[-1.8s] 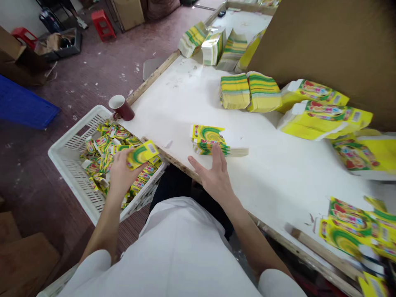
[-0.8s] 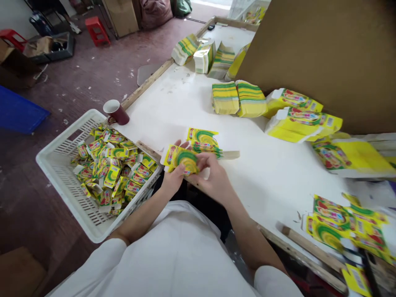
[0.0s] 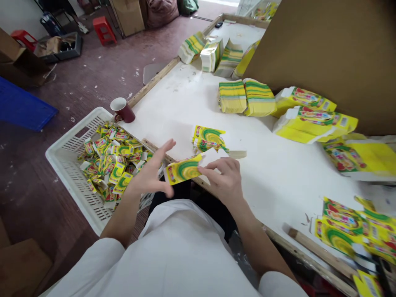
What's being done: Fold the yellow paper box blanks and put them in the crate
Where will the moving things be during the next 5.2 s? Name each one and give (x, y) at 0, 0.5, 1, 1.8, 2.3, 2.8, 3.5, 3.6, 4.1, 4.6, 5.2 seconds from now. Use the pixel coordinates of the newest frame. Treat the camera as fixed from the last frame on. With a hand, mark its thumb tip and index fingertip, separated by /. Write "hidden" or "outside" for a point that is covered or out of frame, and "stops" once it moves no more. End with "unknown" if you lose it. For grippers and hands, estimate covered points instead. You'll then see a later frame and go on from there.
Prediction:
yellow paper box blank: (191, 168) (193, 172) (191, 168) (153, 155) (118, 174) stops
yellow paper box blank: (210, 134) (210, 134) (210, 134) (210, 134) (206, 143) (185, 156) (200, 171) (201, 173) (194, 166) (189, 167) (126, 153)
left hand: (178, 193)/(178, 146) (191, 181)/(194, 162) (189, 177)/(188, 157) (158, 168)/(149, 150) (189, 172)/(183, 150) (182, 161)/(185, 150) (197, 181)/(199, 157) (194, 182)/(200, 165) (193, 178)/(190, 159) (184, 176)/(182, 157) (182, 171)/(176, 153)
right hand: (202, 170)/(195, 173) (192, 166)/(181, 157) (195, 172)/(192, 155) (206, 158)/(215, 137) (208, 159)/(217, 144) (192, 170)/(193, 161) (203, 166)/(204, 149) (201, 165)/(187, 157) (197, 172)/(191, 159) (192, 171)/(194, 152) (217, 152)/(227, 142)

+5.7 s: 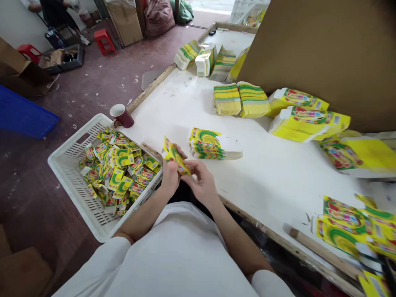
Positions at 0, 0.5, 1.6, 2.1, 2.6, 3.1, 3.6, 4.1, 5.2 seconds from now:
yellow paper box blank: (176, 157) (188, 170) (184, 172) (143, 157) (118, 181) stops
yellow paper box blank: (207, 138) (207, 138) (207, 138) (207, 138) (202, 148) (185, 162) (190, 169) (193, 172) (188, 173)
left hand: (169, 157)/(183, 149) (185, 189)/(184, 159) (183, 185)/(182, 165) (149, 170)/(140, 154) (188, 175)/(187, 155) (178, 162)/(186, 155) (190, 189)/(188, 159) (195, 186)/(191, 165) (187, 182)/(186, 164)
right hand: (183, 175)/(185, 165) (193, 176)/(185, 173) (193, 182)/(185, 171) (207, 157)/(214, 138) (206, 163)/(212, 156) (189, 175)/(193, 166) (195, 178)/(193, 167) (203, 167)/(197, 159) (193, 181)/(185, 173)

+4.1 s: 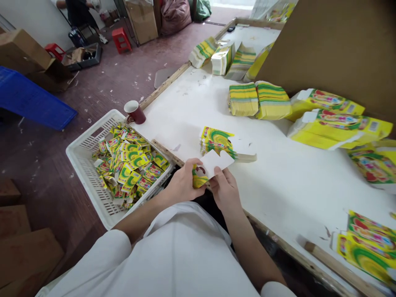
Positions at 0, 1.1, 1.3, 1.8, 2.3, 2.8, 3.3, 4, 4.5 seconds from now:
yellow paper box blank: (204, 171) (198, 171) (186, 167) (142, 162) stops
yellow paper box blank: (218, 137) (218, 137) (218, 137) (222, 136) (191, 158) (200, 167) (203, 180) (203, 171) (198, 166)
left hand: (204, 186)/(201, 164) (196, 181)/(196, 163) (183, 176)/(181, 159) (184, 169)/(180, 154) (186, 156)/(201, 154) (180, 171)/(186, 140) (205, 186)/(209, 164) (200, 184)/(200, 166) (194, 175)/(196, 159)
right hand: (215, 167)/(208, 158) (202, 180)/(195, 172) (200, 171)/(207, 147) (226, 150)/(235, 137) (193, 176)/(196, 157) (214, 170)/(205, 168) (204, 168)/(199, 156) (208, 176)/(200, 169) (203, 172)/(205, 154)

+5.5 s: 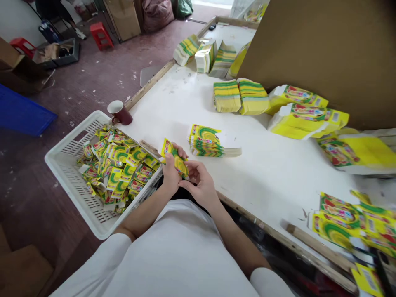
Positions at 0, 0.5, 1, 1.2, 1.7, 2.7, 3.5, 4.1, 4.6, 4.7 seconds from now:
yellow paper box blank: (175, 158) (189, 168) (191, 179) (189, 170) (185, 169) (112, 173) stops
yellow paper box blank: (206, 134) (206, 134) (206, 134) (206, 134) (206, 134) (195, 147) (186, 166) (191, 175) (184, 170) (185, 170)
left hand: (164, 150)/(179, 150) (171, 184)/(175, 144) (190, 186)/(196, 168) (187, 186)/(191, 163) (183, 178)/(183, 161) (185, 175)/(180, 150) (176, 183)/(175, 147) (190, 183)/(191, 166) (184, 179)/(182, 164) (187, 179)/(184, 165)
right hand: (179, 181)/(185, 166) (202, 170)/(195, 173) (191, 171)/(179, 158) (192, 176)/(188, 151) (192, 177)/(184, 165) (200, 162)/(208, 146) (197, 168)/(188, 168) (191, 170)/(189, 152) (191, 179)/(183, 172) (190, 178)/(182, 174)

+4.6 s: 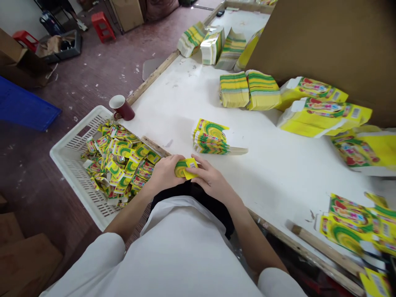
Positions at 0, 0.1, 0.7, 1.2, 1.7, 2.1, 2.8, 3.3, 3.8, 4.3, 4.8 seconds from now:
yellow paper box blank: (186, 168) (188, 168) (112, 160) (112, 160) (112, 160) (112, 160) (112, 160) (112, 160) (112, 160) (112, 160) hidden
yellow paper box blank: (213, 130) (213, 130) (212, 132) (180, 160) (187, 162) (188, 160) (189, 168) (193, 171) (189, 169) (185, 162) (114, 160)
left hand: (187, 176)/(185, 161) (189, 176)/(187, 162) (144, 159)/(135, 148) (179, 152)/(184, 144) (185, 164)/(183, 156) (185, 158)/(183, 150) (190, 186)/(189, 158) (192, 179)/(196, 163) (188, 178)/(188, 162) (183, 172)/(180, 154) (162, 165)/(158, 156)
right hand: (194, 177)/(185, 170) (192, 176)/(185, 171) (221, 142)/(223, 132) (178, 180)/(184, 164) (192, 169)/(197, 169) (194, 167)/(194, 165) (196, 172)/(186, 166) (196, 163)/(190, 149) (191, 176)/(192, 154) (188, 169)/(194, 144) (223, 144)/(224, 133)

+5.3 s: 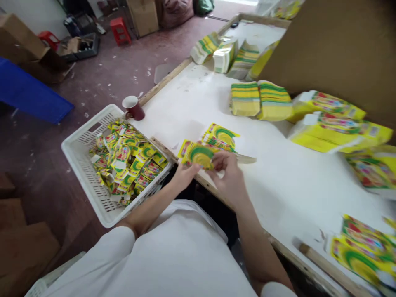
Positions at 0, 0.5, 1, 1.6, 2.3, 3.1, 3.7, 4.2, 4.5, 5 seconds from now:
yellow paper box blank: (199, 154) (196, 166) (191, 181) (195, 197) (190, 180) (138, 165) stops
yellow paper box blank: (223, 135) (223, 135) (223, 135) (223, 135) (223, 135) (222, 139) (225, 143) (179, 169) (190, 171) (191, 179)
left hand: (200, 162)/(203, 149) (188, 165)/(193, 158) (196, 191)/(195, 165) (192, 201)/(197, 183) (187, 186)/(190, 170) (139, 166)/(132, 156) (150, 168)/(145, 154) (164, 160)/(188, 158) (181, 169)/(187, 164) (194, 195)/(193, 165)
right hand: (207, 169)/(215, 158) (198, 174)/(201, 168) (204, 185)/(200, 176) (195, 194)/(193, 171) (194, 185)/(189, 178) (227, 151)/(231, 143) (219, 160)/(240, 151) (182, 192)/(189, 178) (192, 181)/(193, 175) (197, 186)/(195, 177)

